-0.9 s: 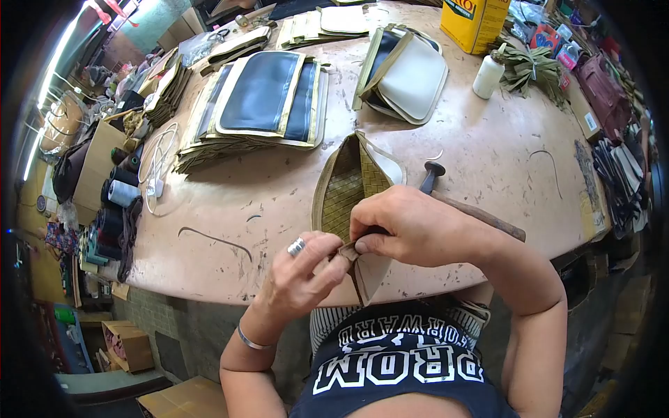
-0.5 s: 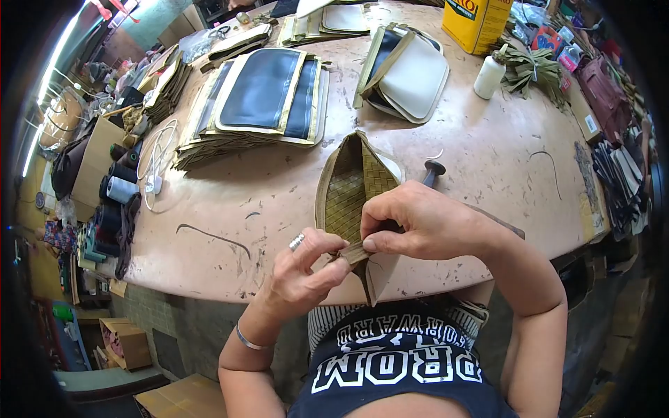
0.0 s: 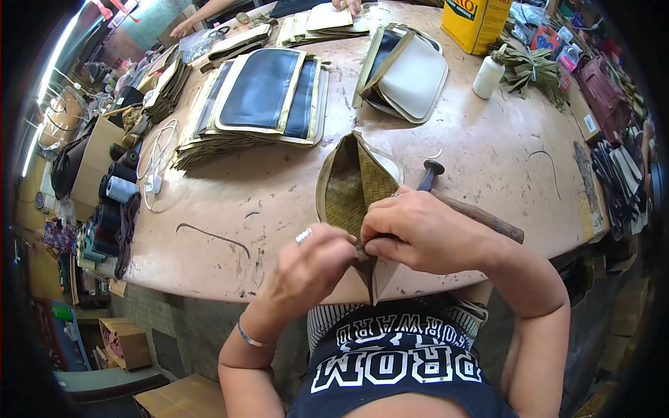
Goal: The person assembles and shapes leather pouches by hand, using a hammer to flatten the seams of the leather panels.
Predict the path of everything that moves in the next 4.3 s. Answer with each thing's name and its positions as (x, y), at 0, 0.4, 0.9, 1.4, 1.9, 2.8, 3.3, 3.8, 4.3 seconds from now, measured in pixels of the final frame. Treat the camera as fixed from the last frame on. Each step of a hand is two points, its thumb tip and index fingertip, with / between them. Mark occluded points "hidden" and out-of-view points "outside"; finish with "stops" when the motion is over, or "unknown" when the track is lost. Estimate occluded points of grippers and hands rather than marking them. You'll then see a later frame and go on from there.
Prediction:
brown and cream leather pouch with olive lining: (358, 209) (354, 224) (353, 220) (352, 219) (353, 236) (368, 282) (375, 277) (367, 276) (364, 275)
left hand: (353, 259)/(352, 242) (344, 266)/(354, 257) (359, 281)/(365, 269) (357, 276)/(364, 260) (346, 279)/(352, 269) (339, 292)/(345, 275) (348, 257)/(360, 253) (339, 264)/(350, 250) (326, 258)/(345, 245)
right hand: (374, 249)/(373, 242) (395, 248)/(391, 236) (387, 254)/(390, 243) (385, 260)/(384, 248) (389, 259)/(387, 244) (397, 260)/(392, 248) (398, 241)/(394, 230) (389, 243)/(387, 237) (372, 238)/(372, 231)

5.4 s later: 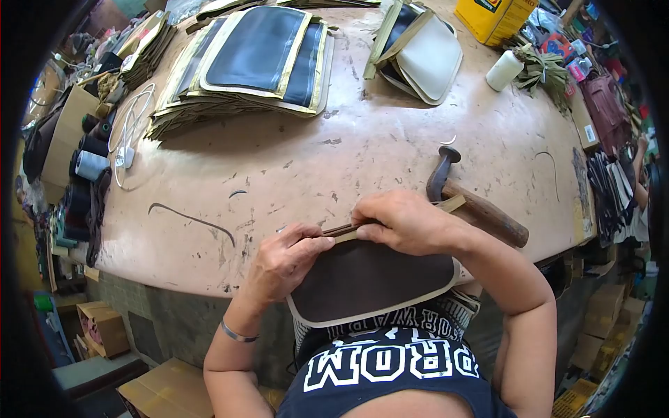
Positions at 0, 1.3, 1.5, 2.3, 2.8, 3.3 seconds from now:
brown and cream leather pouch with olive lining: (371, 272) (350, 268) (347, 272) (351, 275) (355, 275) (368, 266)
left hand: (317, 250)/(330, 241) (301, 253)/(298, 244) (292, 251)/(292, 236) (307, 252)/(303, 232) (287, 251)/(281, 235) (321, 260)/(364, 241)
right hand: (362, 232)/(360, 225) (318, 241)/(319, 235) (316, 243)/(317, 235) (316, 244)/(316, 239) (332, 246)/(335, 237) (436, 233)/(436, 214)

